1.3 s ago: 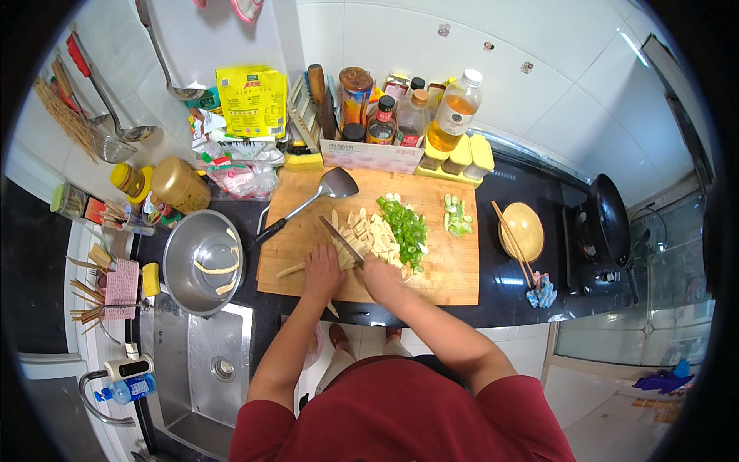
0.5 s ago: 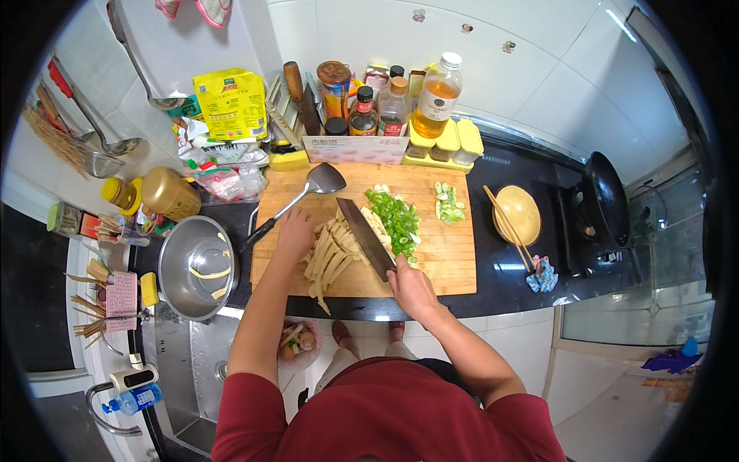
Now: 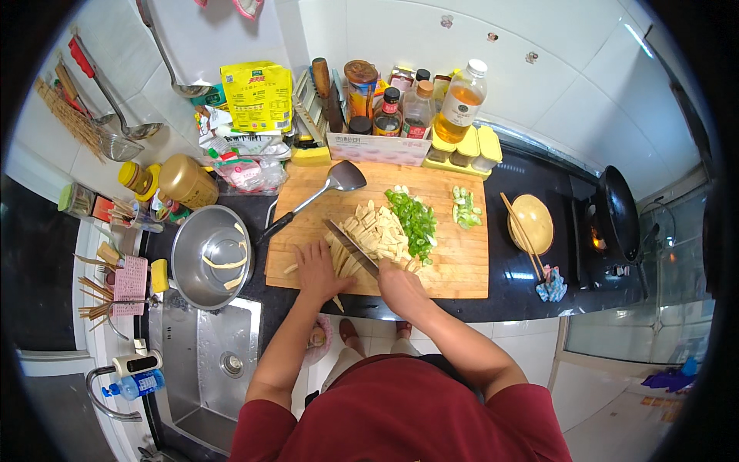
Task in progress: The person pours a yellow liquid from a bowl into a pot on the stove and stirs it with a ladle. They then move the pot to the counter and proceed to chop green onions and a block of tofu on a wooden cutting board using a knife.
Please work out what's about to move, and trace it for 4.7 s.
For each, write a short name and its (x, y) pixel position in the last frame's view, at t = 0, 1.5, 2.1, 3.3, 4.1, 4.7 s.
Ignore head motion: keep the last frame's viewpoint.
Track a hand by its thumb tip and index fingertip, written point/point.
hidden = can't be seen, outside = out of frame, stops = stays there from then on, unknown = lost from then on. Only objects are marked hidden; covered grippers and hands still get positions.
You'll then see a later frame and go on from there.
steel cleaver: (352, 248) (439, 229) (440, 242) (436, 280) (441, 282) (433, 277)
large bunch of tofu strips: (339, 261) (327, 246) stops
pile of chopped tofu: (380, 234) (360, 226) (373, 227) stops
left hand: (351, 275)/(322, 241) (398, 228)/(389, 225) (390, 261)/(389, 256) (398, 277)/(394, 270) (408, 271)/(401, 267) (413, 276)/(406, 268)
right hand: (385, 279)/(388, 273) (454, 266)/(461, 265) (460, 273)/(465, 271) (467, 301)/(471, 296) (467, 308)/(472, 305) (467, 300)/(466, 297)

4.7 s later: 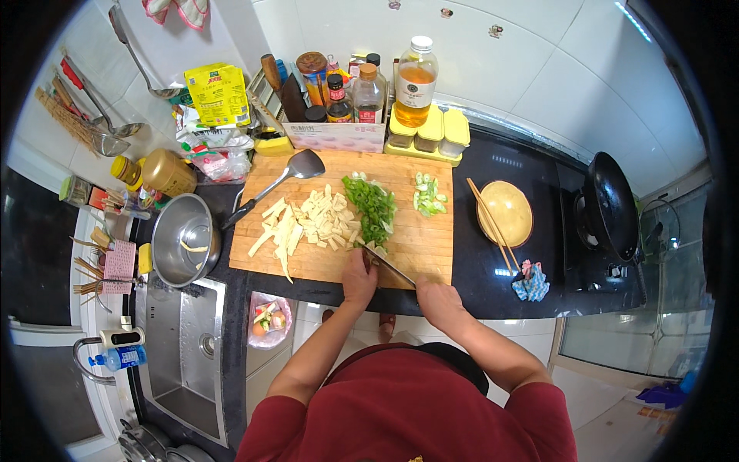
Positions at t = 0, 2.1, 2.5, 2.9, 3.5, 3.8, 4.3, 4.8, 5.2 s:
steel cleaver: (389, 266) (293, 224) (296, 217) (294, 229) (286, 232) (290, 226) (295, 239) (285, 248) (280, 247)
large bunch of tofu strips: (281, 231) (290, 239) (292, 237) (287, 241) (282, 241) (281, 236) (277, 247) stops
left hand: (373, 265)/(365, 256) (302, 248)/(284, 222) (306, 247)/(291, 221) (300, 258)/(276, 226) (291, 252)/(281, 237) (293, 246)/(279, 231) (275, 244)/(272, 235) (275, 251)/(267, 241) (281, 259)/(274, 247)
right hand: (426, 292)/(425, 289) (322, 249)/(323, 246) (315, 244)/(324, 240) (330, 262)/(329, 254) (315, 259)/(317, 254) (310, 252)/(318, 247) (321, 267)/(329, 261) (320, 274)/(321, 268) (311, 269)/(311, 263)

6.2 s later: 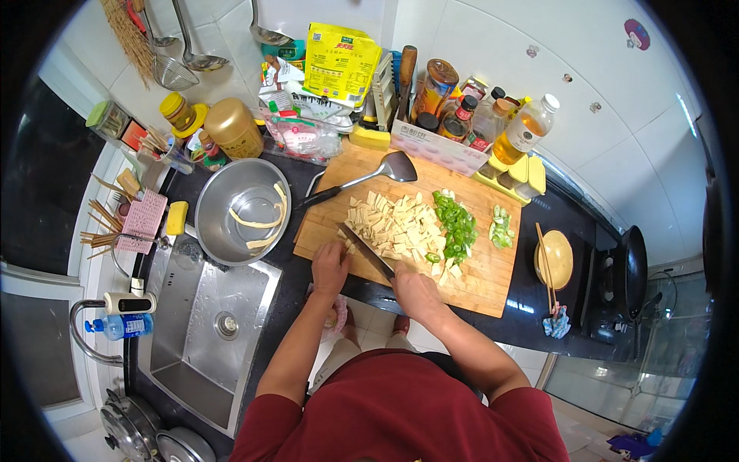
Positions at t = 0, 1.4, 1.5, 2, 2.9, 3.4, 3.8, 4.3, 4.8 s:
steel cleaver: (367, 252) (372, 236) (373, 237) (368, 235) (386, 235) (385, 239) (359, 232) (364, 237) (359, 231)
small bunch of tofu strips: (266, 223) (279, 211) (280, 210) (249, 193) (341, 200) (333, 242) (333, 243) (321, 240) (334, 244)
left hand: (349, 257)/(343, 246) (283, 233)/(277, 220) (282, 229)/(277, 219) (245, 205)/(239, 195) (329, 211)/(332, 198) (327, 252)/(330, 247) (331, 251)/(333, 247) (340, 241)/(341, 233) (333, 256)/(331, 244)
right hand: (395, 279)/(403, 275) (392, 264)/(400, 261) (392, 265)/(402, 262) (388, 268)/(397, 265) (407, 263)/(413, 257) (409, 271)/(417, 267) (391, 262)/(391, 257) (392, 267)/(395, 263) (380, 259)/(386, 254)

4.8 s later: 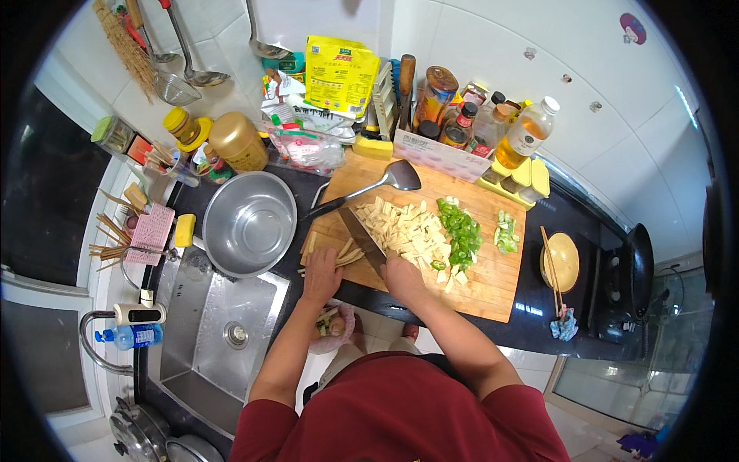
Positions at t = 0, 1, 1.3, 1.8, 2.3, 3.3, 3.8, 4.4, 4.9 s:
steel cleaver: (364, 240) (381, 235) (378, 240) (368, 238) (360, 252) (352, 248) (352, 259) (376, 247) (479, 242)
small bunch of tofu strips: (339, 254) (349, 241) (352, 246) (345, 248) (345, 254) (341, 253) (332, 258) (354, 245) hidden
left hand: (340, 266)/(337, 254) (362, 249)/(360, 238) (356, 257)/(350, 240) (352, 257)/(351, 249) (348, 260)/(344, 253) (343, 264)/(339, 252) (331, 265)/(327, 261) (353, 253)/(350, 248) (390, 242)/(388, 222)
right hand: (386, 267)/(391, 263) (400, 261)/(409, 259) (407, 273)/(408, 268) (389, 267)/(395, 264) (392, 278)/(391, 274) (382, 274)/(384, 270) (380, 287)/(386, 282) (398, 275)/(406, 272) (483, 284)/(487, 282)

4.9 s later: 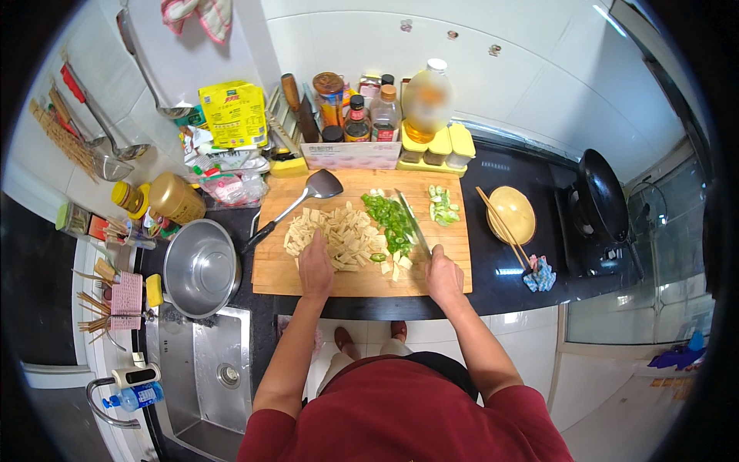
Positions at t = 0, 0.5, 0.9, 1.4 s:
steel cleaver: (413, 223) (399, 227) (436, 243) (437, 246)
left hand: (327, 249)/(319, 231) (310, 231)/(333, 221) (353, 236)/(344, 221) (338, 220)/(359, 213)
right hand: (431, 263)/(435, 259) (420, 261)/(423, 257) (453, 276)/(461, 268) (450, 276)/(460, 267)

